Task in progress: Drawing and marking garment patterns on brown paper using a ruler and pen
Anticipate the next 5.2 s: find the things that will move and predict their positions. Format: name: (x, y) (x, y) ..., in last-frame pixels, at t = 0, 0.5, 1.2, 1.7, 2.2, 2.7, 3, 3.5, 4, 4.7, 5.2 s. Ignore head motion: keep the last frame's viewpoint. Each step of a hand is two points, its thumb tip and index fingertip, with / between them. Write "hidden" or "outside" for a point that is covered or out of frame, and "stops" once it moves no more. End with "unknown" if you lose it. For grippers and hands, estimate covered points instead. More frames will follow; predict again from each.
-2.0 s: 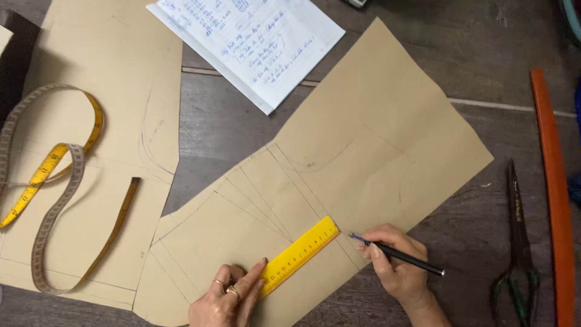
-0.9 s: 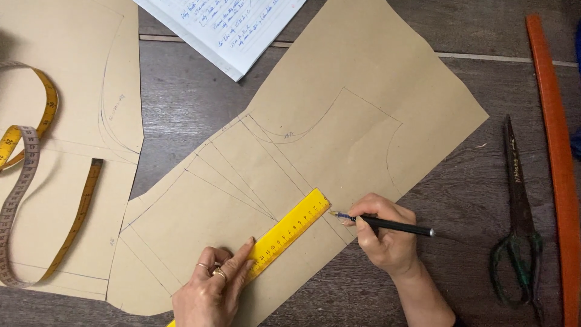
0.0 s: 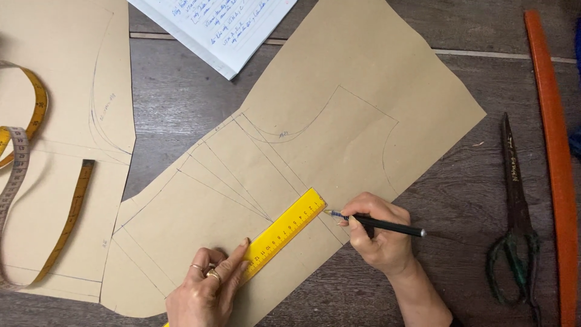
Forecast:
yellow plastic ruler: (268, 243) (268, 243) (123, 189) (308, 163) (314, 167) (261, 232) (271, 213) (270, 195) stops
black pen: (378, 223) (378, 223) (380, 241) (399, 254) (410, 226) (337, 228) (343, 207) (407, 176) stops
brown paper bodice pattern with side dart: (294, 163) (294, 163) (294, 163) (296, 170) (299, 187) (324, 176) (324, 159) stops
left hand: (242, 265)/(244, 241) (243, 264)/(245, 241) (111, 208)/(108, 213) (202, 174)/(155, 158) (199, 232)/(182, 244) (277, 280)/(263, 295) (250, 240)/(240, 220) (247, 212)/(258, 197) (239, 210)/(255, 193) stops
right hand: (351, 216)/(345, 216) (352, 216)/(346, 216) (359, 229)/(339, 219) (364, 250)/(378, 218) (376, 232)/(386, 199) (327, 239)/(308, 213) (331, 215)/(315, 198) (370, 183)/(388, 155) (371, 179)/(389, 154) stops

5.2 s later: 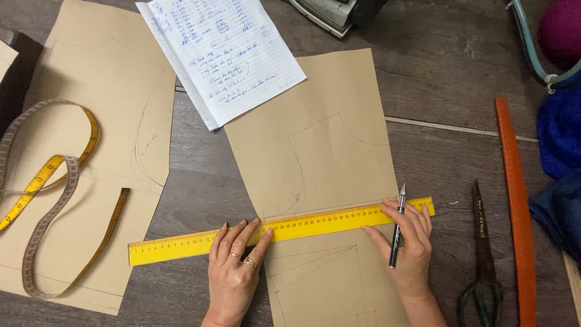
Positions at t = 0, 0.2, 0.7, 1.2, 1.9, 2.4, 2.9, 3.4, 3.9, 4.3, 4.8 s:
black pen: (398, 226) (397, 226) (397, 228) (397, 228) (398, 228) (397, 227) (377, 228) (287, 220) (351, 212) (426, 202) (444, 215)
left hand: (255, 244)/(270, 231) (255, 243)/(270, 231) (254, 245)/(269, 233) (249, 244)/(269, 232) (256, 252)/(271, 231) (335, 272)/(323, 218) (339, 278)/(334, 220) (310, 249)/(284, 227) (316, 250)/(332, 219) (340, 283)/(332, 218) (317, 270)/(311, 218)
right hand: (366, 225)/(382, 208) (366, 225)/(381, 209) (367, 227)/(382, 211) (367, 227)/(382, 210) (369, 227)/(383, 210) (368, 226)/(381, 209) (352, 219)/(342, 201) (270, 225)/(266, 223) (327, 215)/(325, 215) (405, 202)/(400, 200) (426, 210)/(416, 200)

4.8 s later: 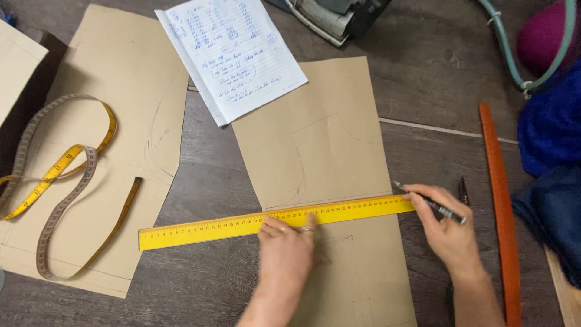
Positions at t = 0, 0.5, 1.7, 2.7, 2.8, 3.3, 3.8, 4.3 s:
yellow plastic ruler: (283, 220) (289, 269) (339, 219) (432, 227) (429, 225) (423, 215) (401, 191) (401, 191)
black pen: (430, 203) (357, 249) (375, 229) (432, 248) (430, 250) (433, 250) (311, 213) (313, 209)
brown paper bodice pattern with side dart: (325, 195) (325, 195) (320, 197) (296, 229) (295, 227) (295, 223) (289, 218) (289, 218)
left hand: (315, 259)/(310, 210) (272, 277)/(261, 259) (290, 308)/(285, 294) (158, 219)/(173, 209) (158, 218)/(175, 208) (158, 216)/(176, 206) (248, 261)/(240, 224) (262, 239)/(254, 204)
right hand: (415, 199)/(406, 190) (336, 267)/(333, 236) (352, 238)/(360, 219) (411, 238)/(435, 223) (413, 238)/(436, 223) (419, 235)/(434, 223) (298, 214)/(296, 196) (299, 211)/(294, 196)

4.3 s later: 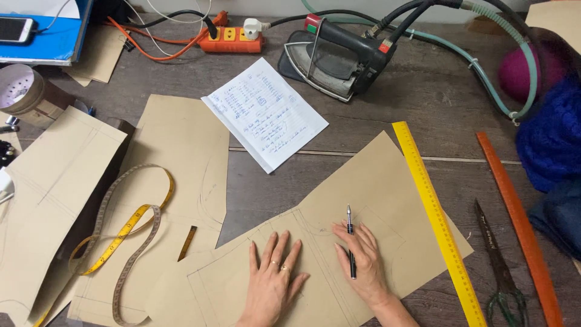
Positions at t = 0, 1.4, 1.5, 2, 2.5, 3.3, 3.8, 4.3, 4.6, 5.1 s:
yellow plastic ruler: (439, 224) (439, 224) (439, 224) (417, 194) (429, 194) (127, 286) outside (31, 264) (77, 245) (84, 231)
black pen: (351, 242) (351, 243) (351, 243) (431, 238) (456, 237) (245, 275) (168, 221) (178, 218) (165, 182) (175, 181)
yellow and grey tape measure: (146, 213) (146, 213) (146, 213) (141, 221) (138, 246) (69, 313) stops
left hand: (307, 274)/(298, 241) (195, 249)/(190, 236) (181, 253)/(177, 240) (175, 243)/(140, 217) (137, 249)/(139, 245) (219, 264)/(222, 260) (61, 316)/(63, 304) (116, 290)/(108, 270) (139, 284)/(132, 267) (146, 280)/(128, 261)
right hand: (339, 244)/(333, 231) (340, 246)/(333, 234) (341, 246)/(334, 234) (410, 233)/(422, 214) (445, 244)/(450, 214) (233, 292)/(220, 270) (155, 239)/(148, 220) (161, 224)/(157, 212) (156, 186)/(152, 186) (165, 186)/(162, 185)

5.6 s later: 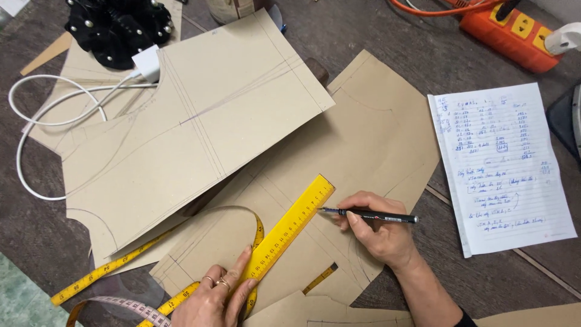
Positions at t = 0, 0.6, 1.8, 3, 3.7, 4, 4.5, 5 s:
yellow plastic ruler: (277, 240) (278, 241) (255, 221) (254, 222) (256, 219) stops
black pen: (369, 214) (369, 217) (330, 146) (340, 181) (336, 181) (336, 180) (333, 184) (331, 184)
left hand: (251, 286)/(246, 247) (248, 284)/(243, 246) (227, 254)/(225, 222) (225, 265)/(218, 235) (228, 260)/(222, 231) stops
right hand: (348, 214)/(339, 209) (344, 218)/(338, 217) (311, 145)/(297, 129) (312, 183)/(307, 181) (310, 181)/(304, 183) (310, 182)/(305, 183) (308, 186)/(302, 188) (308, 186)/(301, 187)

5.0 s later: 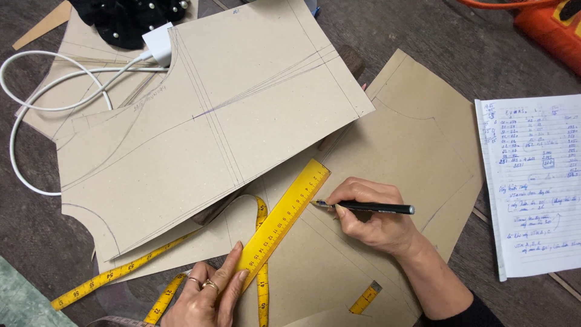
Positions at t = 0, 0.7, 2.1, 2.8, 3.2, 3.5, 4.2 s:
yellow plastic ruler: (271, 231) (271, 231) (280, 270) (436, 322) (429, 317) (429, 309) (430, 306)
black pen: (364, 206) (364, 206) outside outside outside outside outside
left hand: (240, 275)/(234, 243) (239, 276)/(234, 243) (308, 324)/(290, 310) (298, 275)/(300, 225) (331, 257)/(320, 219) (335, 251)/(326, 218) (339, 250)/(338, 217)
right hand: (338, 206)/(328, 206) (339, 205)/(329, 206) outside outside/(436, 309) outside/(443, 319) outside/(449, 319) outside/(452, 320)

